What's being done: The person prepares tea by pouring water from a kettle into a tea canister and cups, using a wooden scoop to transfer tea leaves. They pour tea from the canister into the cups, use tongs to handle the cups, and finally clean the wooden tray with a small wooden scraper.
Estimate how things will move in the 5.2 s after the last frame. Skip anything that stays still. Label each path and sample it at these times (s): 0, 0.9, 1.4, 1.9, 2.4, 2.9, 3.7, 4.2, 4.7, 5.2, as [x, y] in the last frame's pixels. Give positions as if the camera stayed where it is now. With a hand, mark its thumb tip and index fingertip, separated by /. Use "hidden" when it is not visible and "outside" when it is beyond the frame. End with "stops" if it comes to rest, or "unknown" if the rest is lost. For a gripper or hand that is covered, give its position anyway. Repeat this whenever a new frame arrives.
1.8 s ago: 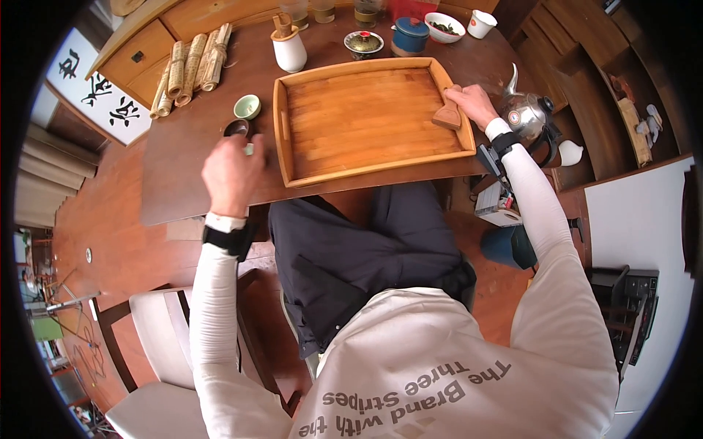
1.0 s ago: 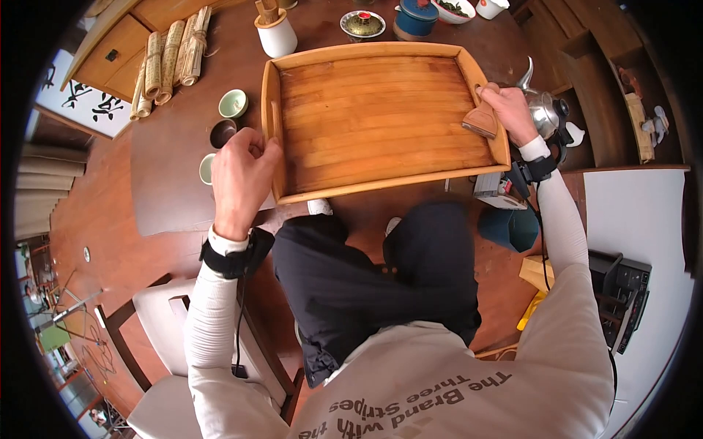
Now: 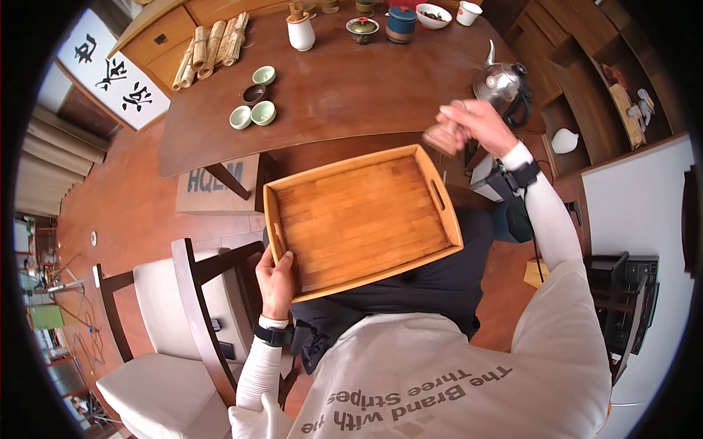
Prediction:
wooden tea tray: [360, 222] [353, 189] [367, 189] [405, 183] [412, 183] [395, 187] [376, 188] [365, 190] [367, 190] [373, 189]
small wooden scraper: [445, 134] [302, 125] [408, 60] [421, 71] [416, 76] [403, 103] [341, 112] [304, 59] [337, 78] [350, 118]
left hand: [290, 252]/[287, 236] [286, 200]/[282, 185] [302, 199]/[298, 185] [348, 192]/[343, 177] [352, 189]/[347, 175] [333, 195]/[329, 180] [307, 198]/[304, 183] [297, 204]/[294, 189] [300, 200]/[295, 186] [305, 200]/[301, 187]
right hand: [443, 107]/[447, 126] [309, 123]/[308, 122] [411, 58]/[412, 53] [426, 69]/[426, 66] [424, 77]/[424, 72] [413, 104]/[409, 101] [356, 112]/[352, 107] [307, 59]/[307, 56] [347, 79]/[345, 74] [361, 115]/[356, 114]

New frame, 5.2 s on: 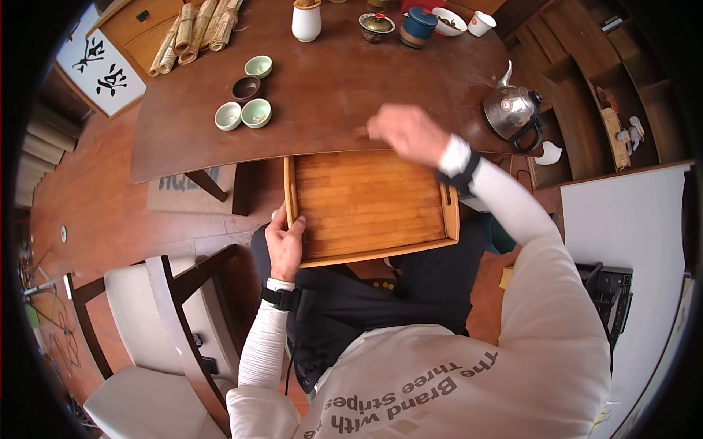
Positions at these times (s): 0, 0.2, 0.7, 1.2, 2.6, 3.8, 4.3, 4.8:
wooden tea tray: [370, 204] [374, 205] [396, 201] [413, 200] [374, 203] [364, 204] stops
small wooden scraper: [365, 132] [395, 158] [438, 62] [466, 104] [390, 45] [331, 46] [365, 186] [364, 77]
left hand: [301, 219]/[296, 202] [305, 218]/[300, 200] [333, 215]/[327, 195] [347, 212]/[344, 195] [309, 216]/[302, 195] [296, 219]/[287, 197] [299, 219]/[291, 199] [299, 222]/[292, 203]
right hand: [378, 131]/[372, 128] [411, 160]/[406, 155] [446, 64]/[444, 60] [471, 108]/[470, 102] [387, 41]/[392, 44] [337, 45]/[335, 41] [380, 179]/[372, 176] [373, 74]/[368, 74]

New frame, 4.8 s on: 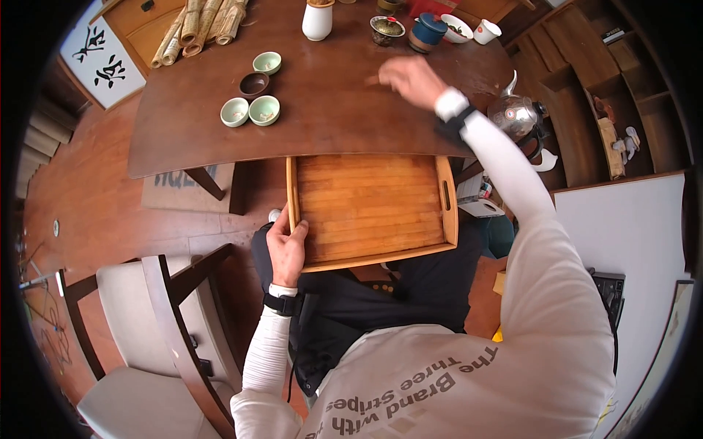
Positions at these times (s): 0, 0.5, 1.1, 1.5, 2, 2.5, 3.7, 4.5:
wooden tea tray: [371, 210] [374, 209] [381, 209] [386, 208] [390, 207] [391, 207] [379, 206] [376, 209]
small wooden scraper: [376, 80] [419, 69] [425, 144] [445, 114] [484, 112] [462, 102] [453, 60] [398, 159]
left hand: [304, 223]/[296, 203] [307, 221]/[300, 202] [314, 221]/[307, 201] [320, 221]/[314, 201] [323, 220]/[317, 200] [321, 221]/[316, 201] [311, 220]/[305, 201] [310, 220]/[303, 201]
right hand: [385, 78]/[380, 77] [427, 71]/[426, 68] [442, 146]/[438, 142] [454, 110]/[453, 109] [486, 106]/[486, 106] [472, 96]/[470, 96] [459, 50]/[458, 52] [398, 138]/[399, 138]

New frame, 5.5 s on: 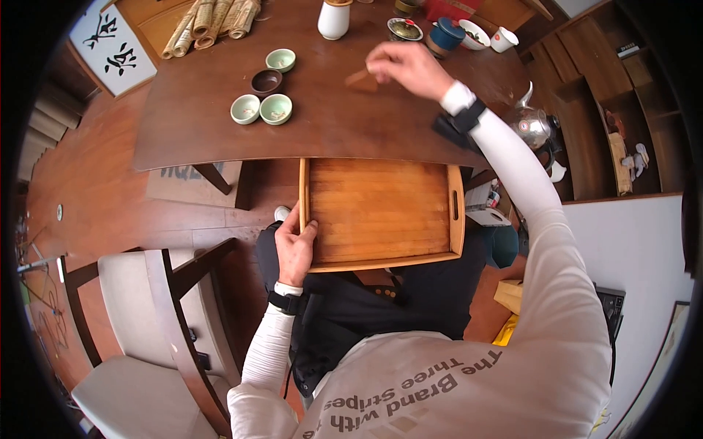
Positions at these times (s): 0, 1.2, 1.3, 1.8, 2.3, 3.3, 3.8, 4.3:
wooden tea tray: [381, 212] [394, 240] [416, 251] [494, 264] [529, 296] [541, 289] [548, 296] [535, 287]
small wooden scraper: [364, 79] [431, 207] [471, 210] [538, 283] [554, 315] [565, 334] [570, 326] [589, 312]
left hand: [313, 223]/[304, 199] [331, 257]/[324, 232] [356, 263]/[350, 236] [475, 248]/[472, 227] [503, 267]/[503, 269] [503, 285]/[508, 295] [506, 293]/[509, 300] [495, 278]/[498, 276]
right hand: [370, 66]/[370, 67] [469, 233]/[468, 225] [513, 236]/[512, 230] [572, 298]/[571, 294] [585, 322]/[585, 318] [593, 343]/[595, 337] [599, 343]/[601, 337] [610, 346]/[614, 339]

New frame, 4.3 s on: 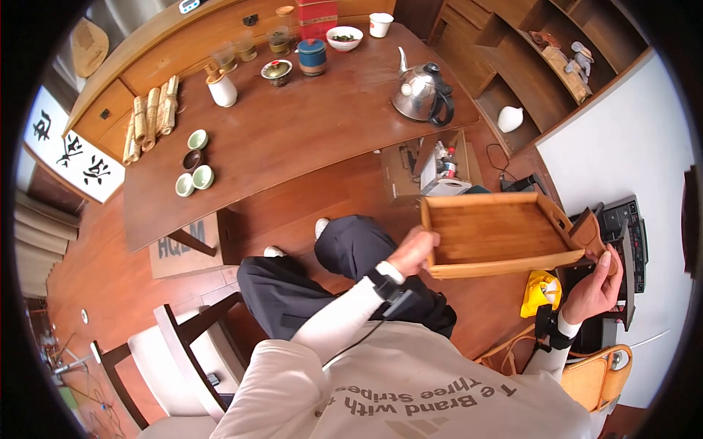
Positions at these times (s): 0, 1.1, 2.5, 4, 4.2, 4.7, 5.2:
wooden tea tray: [497, 233] [297, 140] [290, 141] stops
small wooden scraper: [588, 233] [369, 128] [411, 167] [365, 151] [367, 150] [326, 149] [268, 183]
left hand: [435, 240]/[442, 238] [235, 173]/[237, 158] [272, 338]/[291, 342] [251, 279]/[255, 294] stops
right hand: [605, 257]/[607, 246] [371, 114]/[372, 113] [432, 294]/[431, 294] [355, 143]/[371, 135] [358, 144]/[372, 137] [313, 121]/[324, 116] [247, 158]/[249, 158]

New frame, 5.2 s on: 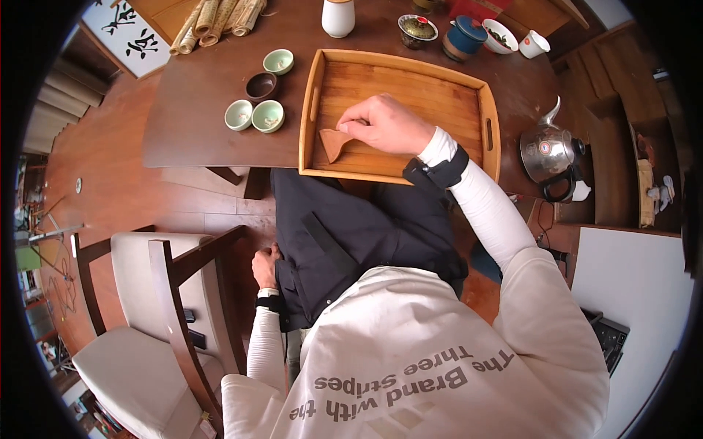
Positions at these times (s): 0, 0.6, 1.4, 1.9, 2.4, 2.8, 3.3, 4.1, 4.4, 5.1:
small wooden scraper: [336, 142] [358, 126] [446, 125] [342, 97] [380, 83] [390, 75] [361, 62] [480, 79] [474, 97] [482, 166]
left hand: [275, 243]/[272, 253] [276, 242]/[273, 255] [201, 116]/[195, 107] [212, 120]/[207, 110] stops
right hand: [347, 128]/[347, 126] [379, 111]/[376, 107] [457, 124]/[456, 117] [341, 91]/[343, 84] [376, 81]/[371, 74] [392, 79]/[388, 69] [355, 58]/[358, 56] [483, 78]/[486, 72] [476, 105]/[481, 99] [484, 164]/[489, 161]

